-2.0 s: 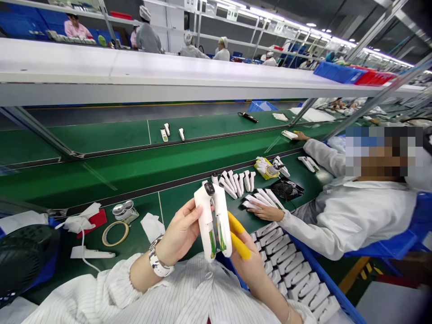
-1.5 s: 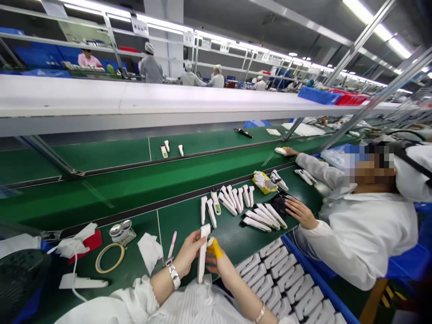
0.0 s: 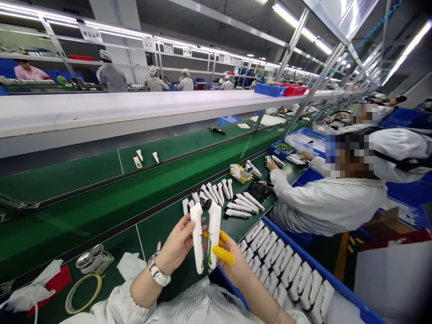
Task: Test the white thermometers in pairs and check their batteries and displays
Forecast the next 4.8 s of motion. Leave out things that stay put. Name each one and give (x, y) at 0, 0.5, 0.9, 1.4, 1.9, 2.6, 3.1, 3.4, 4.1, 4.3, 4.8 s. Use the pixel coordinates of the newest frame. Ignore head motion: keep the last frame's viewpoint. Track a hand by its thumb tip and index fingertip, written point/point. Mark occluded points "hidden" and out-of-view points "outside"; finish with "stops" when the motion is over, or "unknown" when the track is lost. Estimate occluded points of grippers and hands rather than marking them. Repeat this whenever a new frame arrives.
white thermometer: (197, 237) (209, 238) (246, 230) (300, 313) outside (289, 321) hidden hidden hidden hidden hidden
white thermometer: (213, 234) (235, 242) (262, 256) (262, 259) outside outside hidden hidden hidden hidden hidden
white thermometer: (239, 207) (239, 207) (239, 207) (239, 207) (239, 207) (239, 207) (239, 207) (233, 209) (234, 228) (235, 240) (211, 234)
white thermometer: (238, 213) (238, 213) (238, 213) (238, 213) (238, 213) (238, 213) (238, 213) (231, 215) (244, 233) (252, 243) (232, 246)
left hand: (196, 221)/(198, 214) (216, 221)/(216, 219) (262, 240)/(245, 211) (286, 301)/(315, 318) (262, 298)/(283, 296) (236, 275)/(244, 264) (207, 276)/(210, 259) (189, 290)/(189, 273) (232, 230)/(243, 234) (233, 230)/(244, 241) (225, 237)/(222, 236)
right hand: (213, 245)/(209, 228) (238, 253)/(230, 237) (266, 271)/(254, 245) (284, 279)/(266, 275) (296, 309)/(288, 309) (287, 319)/(283, 322) (244, 220)/(243, 212) (232, 219)/(231, 213) unknown

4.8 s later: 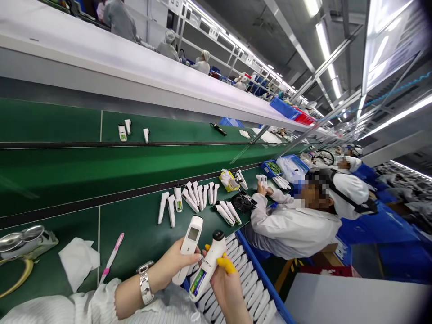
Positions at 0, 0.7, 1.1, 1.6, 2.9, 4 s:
white thermometer: (188, 248) (189, 250) (194, 258) (196, 259) (193, 259) (192, 265)
white thermometer: (207, 266) (204, 270) (213, 275) (217, 273) (214, 270) (217, 278)
left hand: (202, 254)/(198, 250) (203, 255)/(202, 243) (193, 238)/(209, 247) (195, 238)/(211, 245) (200, 250)/(205, 247) (190, 236)/(212, 251)
right hand: (220, 255)/(216, 243) (214, 252)/(204, 243) (223, 257)/(211, 248) (225, 256)/(212, 248) (221, 257)/(214, 241) (228, 253)/(219, 241)

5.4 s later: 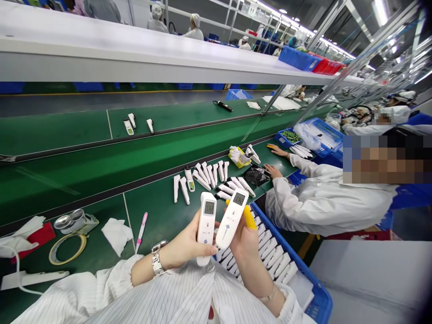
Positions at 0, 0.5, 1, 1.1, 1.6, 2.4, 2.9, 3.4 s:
white thermometer: (206, 227) (202, 218) (209, 227) (209, 228) (204, 227) (207, 231) stops
white thermometer: (231, 219) (220, 226) (217, 227) (218, 228) (221, 231) (222, 232) (223, 232) (225, 232)
left hand: (219, 252)/(213, 209) (201, 210)/(204, 199) (210, 226)/(209, 202) (211, 228)/(210, 203) (209, 222)/(208, 207) (209, 223)/(207, 200) (208, 219)/(209, 201) (209, 223)/(210, 200)
right hand: (244, 205)/(235, 202) (229, 209)/(224, 205) (219, 214)/(219, 204) (220, 214)/(220, 203) (229, 213)/(220, 209) (224, 218)/(221, 209) (228, 214)/(222, 209) (231, 223)/(227, 212)

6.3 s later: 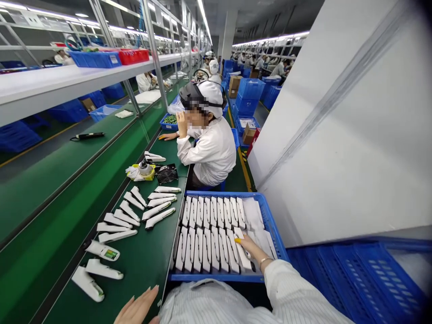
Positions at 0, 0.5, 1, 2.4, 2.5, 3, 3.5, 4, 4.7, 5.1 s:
white thermometer: (88, 283) (88, 283) (88, 283) (85, 284) (82, 300) hidden hidden (127, 303) outside outside
white thermometer: (104, 269) (104, 269) (104, 269) (100, 275) (100, 290) hidden hidden (140, 300) outside outside

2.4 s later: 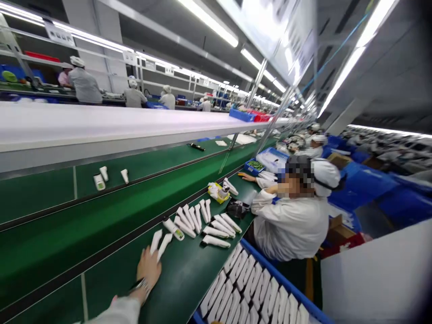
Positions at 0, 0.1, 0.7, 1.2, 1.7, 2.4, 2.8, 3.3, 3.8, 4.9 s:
white thermometer: (155, 242) (150, 252) hidden hidden (213, 302) (196, 296) (194, 297) (191, 294) (187, 290) (193, 283)
white thermometer: (164, 246) (159, 257) hidden hidden (222, 312) (210, 315) (208, 313) (206, 309) (204, 297) (209, 290)
left hand: (159, 261)/(159, 255) (152, 268)/(155, 263) unknown

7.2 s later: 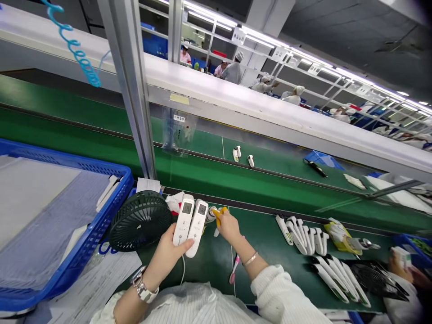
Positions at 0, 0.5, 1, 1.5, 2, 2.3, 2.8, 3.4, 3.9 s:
white thermometer: (184, 221) (186, 222) (188, 222) (194, 225) (195, 227) stops
white thermometer: (197, 228) (202, 229) (203, 231) (208, 232) (210, 234) (209, 235) (210, 237) stops
white cleaning wipe: (218, 225) (212, 240) (212, 243) (214, 248) (215, 254) (215, 261) (217, 263) (218, 264) (215, 272)
left hand: (194, 237)/(189, 227) (196, 245)/(191, 227) (197, 246)/(192, 229) (200, 249)/(196, 232) (202, 254)/(198, 236) (201, 254)/(197, 236) (202, 255)/(198, 239) stops
right hand: (220, 218)/(215, 215) (215, 235)/(201, 227) (216, 238)/(202, 232) (220, 243)/(206, 237) (218, 244)/(209, 237) (217, 247)/(208, 240) (218, 247)/(208, 241) (219, 249)/(208, 243) (213, 253)/(203, 248)

